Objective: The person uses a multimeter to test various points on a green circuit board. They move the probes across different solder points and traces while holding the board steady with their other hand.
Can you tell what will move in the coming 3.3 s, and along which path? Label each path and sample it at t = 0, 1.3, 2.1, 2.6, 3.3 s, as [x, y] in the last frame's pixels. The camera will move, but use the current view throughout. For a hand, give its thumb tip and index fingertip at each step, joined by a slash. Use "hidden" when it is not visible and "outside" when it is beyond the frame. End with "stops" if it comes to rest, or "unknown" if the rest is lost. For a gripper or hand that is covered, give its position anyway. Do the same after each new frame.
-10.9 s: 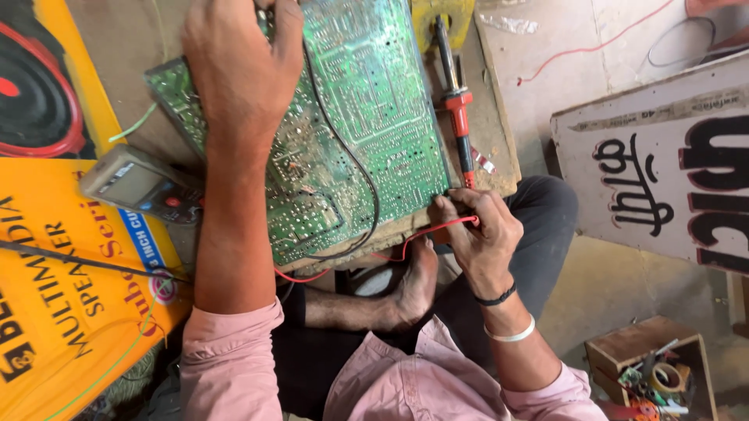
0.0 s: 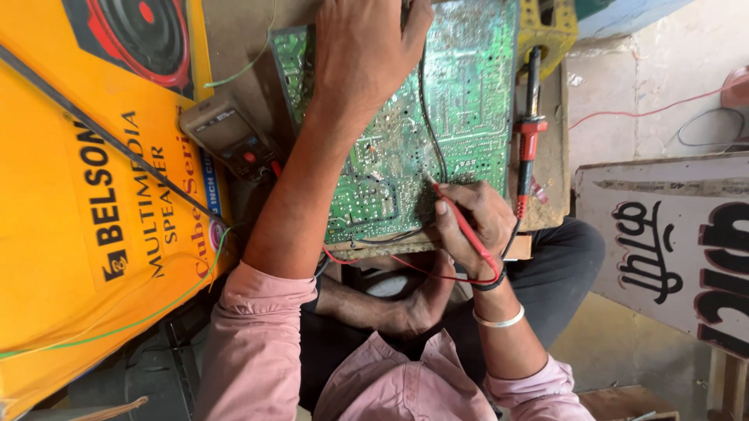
red multimeter probe: [463, 225] [465, 231] [484, 224] stops
right hand: [441, 202]/[447, 191] [441, 203]/[448, 191] [468, 204]/[484, 198] [468, 201]/[483, 195] [461, 201]/[476, 196]

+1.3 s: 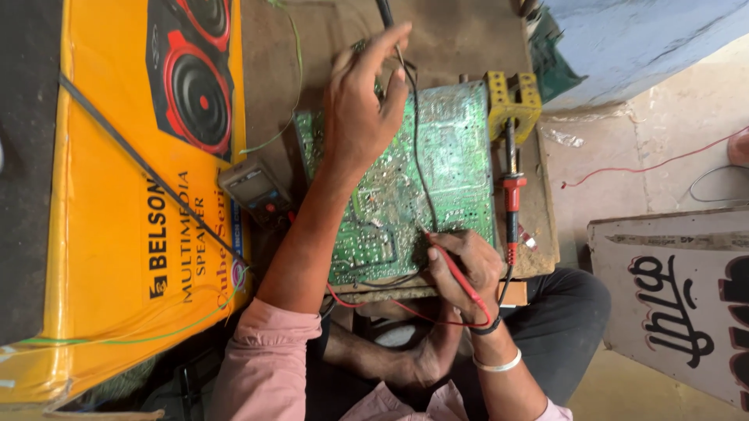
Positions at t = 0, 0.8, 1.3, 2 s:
red multimeter probe: [454, 270] [472, 265] stops
black multimeter probe: [385, 14] hidden hidden [340, 66]
right hand: [432, 246]/[437, 235] [457, 246]/[471, 241] [457, 244]/[470, 238] [451, 244]/[464, 239]

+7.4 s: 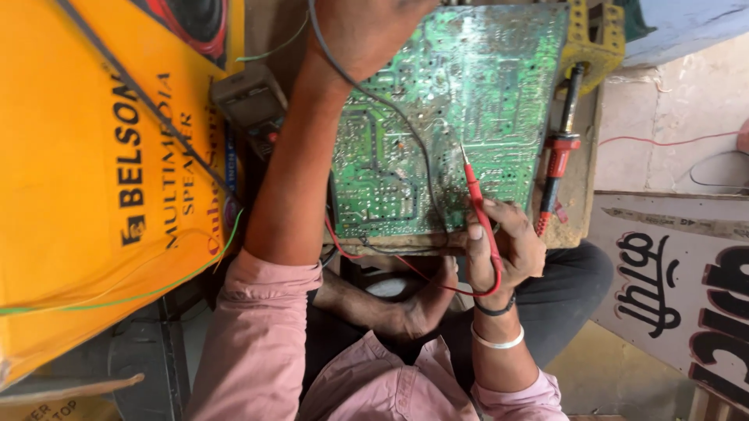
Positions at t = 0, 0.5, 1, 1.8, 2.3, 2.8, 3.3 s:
red multimeter probe: [480, 208] [497, 334] [511, 236] [494, 210] [498, 215] [581, 158] [463, 190]
right hand: [475, 218]/[489, 201] [498, 302]/[469, 298] [508, 205]/[503, 186] [483, 188]/[500, 180] [487, 194]/[506, 185] [577, 140]/[600, 114] [569, 192]/[609, 152]

